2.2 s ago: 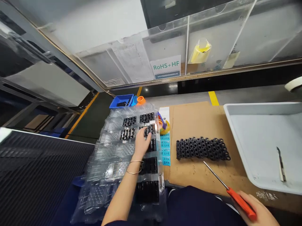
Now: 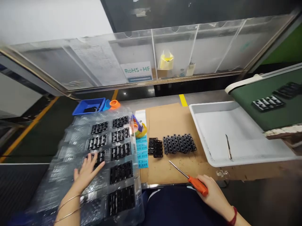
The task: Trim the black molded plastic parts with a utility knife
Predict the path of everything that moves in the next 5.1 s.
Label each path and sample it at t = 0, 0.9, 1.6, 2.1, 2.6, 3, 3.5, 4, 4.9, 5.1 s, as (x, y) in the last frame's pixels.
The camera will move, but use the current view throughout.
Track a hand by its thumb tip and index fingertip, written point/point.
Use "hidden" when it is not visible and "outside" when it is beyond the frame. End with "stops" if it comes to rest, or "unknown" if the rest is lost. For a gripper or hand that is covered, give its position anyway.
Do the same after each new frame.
orange-handled screwdriver: (191, 180) (190, 188) (179, 191) (181, 184) (195, 184) (192, 185) (193, 185) (198, 179) (186, 175) (193, 156)
black molded plastic part: (97, 158) (93, 163) stops
black molded plastic part: (158, 148) (158, 151) (132, 173) (90, 189) (90, 186) stops
black molded plastic part: (151, 146) (151, 146) (151, 146) (151, 146) (153, 145) (155, 146) (158, 147) (157, 148) (102, 208) outside
left hand: (101, 155)/(96, 152) (158, 141)/(157, 140) (130, 161)/(129, 158) (103, 190)/(98, 179) (157, 140)/(153, 136) (159, 140)/(160, 141) stops
right hand: (196, 186)/(194, 187) (198, 195)/(199, 201) (186, 198)/(186, 201) (184, 189)/(183, 190) (198, 192)/(197, 192) (201, 194)/(202, 200) (204, 195)/(201, 199) (204, 190)/(206, 197) (195, 181)/(196, 187) (195, 163)/(198, 170)

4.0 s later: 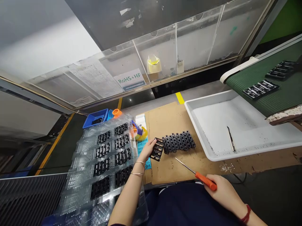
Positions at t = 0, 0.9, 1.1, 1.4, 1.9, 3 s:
orange-handled screwdriver: (199, 175) (188, 172) (193, 152) (193, 150) (194, 146) (197, 183)
black molded plastic part: (157, 149) (110, 207) outside outside (98, 219) (98, 217)
black molded plastic part: hidden (167, 147) (167, 147) (167, 147) (167, 147) (160, 152)
right hand: (205, 186)/(207, 193) (197, 177)/(198, 183) (195, 160)/(198, 166) unknown

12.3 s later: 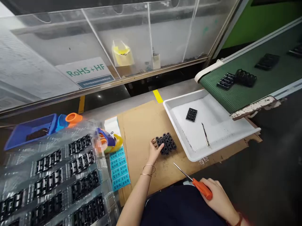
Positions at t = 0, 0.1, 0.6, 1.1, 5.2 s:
black molded plastic part: (82, 163) (82, 163) (82, 163) (82, 163) outside
black molded plastic part: (47, 210) (47, 210) (47, 210) (47, 210) outside
black molded plastic part: (160, 145) (158, 146) (158, 145) (146, 153) hidden
left hand: (161, 141)/(158, 137) (159, 142)/(156, 137) (160, 142)/(158, 137) (144, 144)/(144, 143) unknown
right hand: (203, 190)/(199, 191) (203, 191)/(200, 192) (201, 185)/(198, 190) (196, 190)/(198, 194) unknown

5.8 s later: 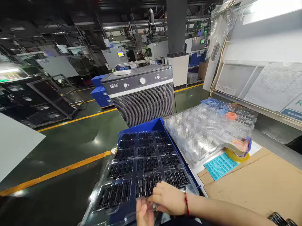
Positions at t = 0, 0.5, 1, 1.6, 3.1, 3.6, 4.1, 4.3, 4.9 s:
clear plastic compartment tray: (144, 168) (145, 164) (153, 162) hidden hidden hidden hidden hidden hidden
left hand: (145, 203)/(145, 198) (142, 169)/(145, 170) (159, 181)/(163, 184) outside unknown
right hand: (154, 214)/(148, 201) (186, 195)/(179, 192) outside outside unknown

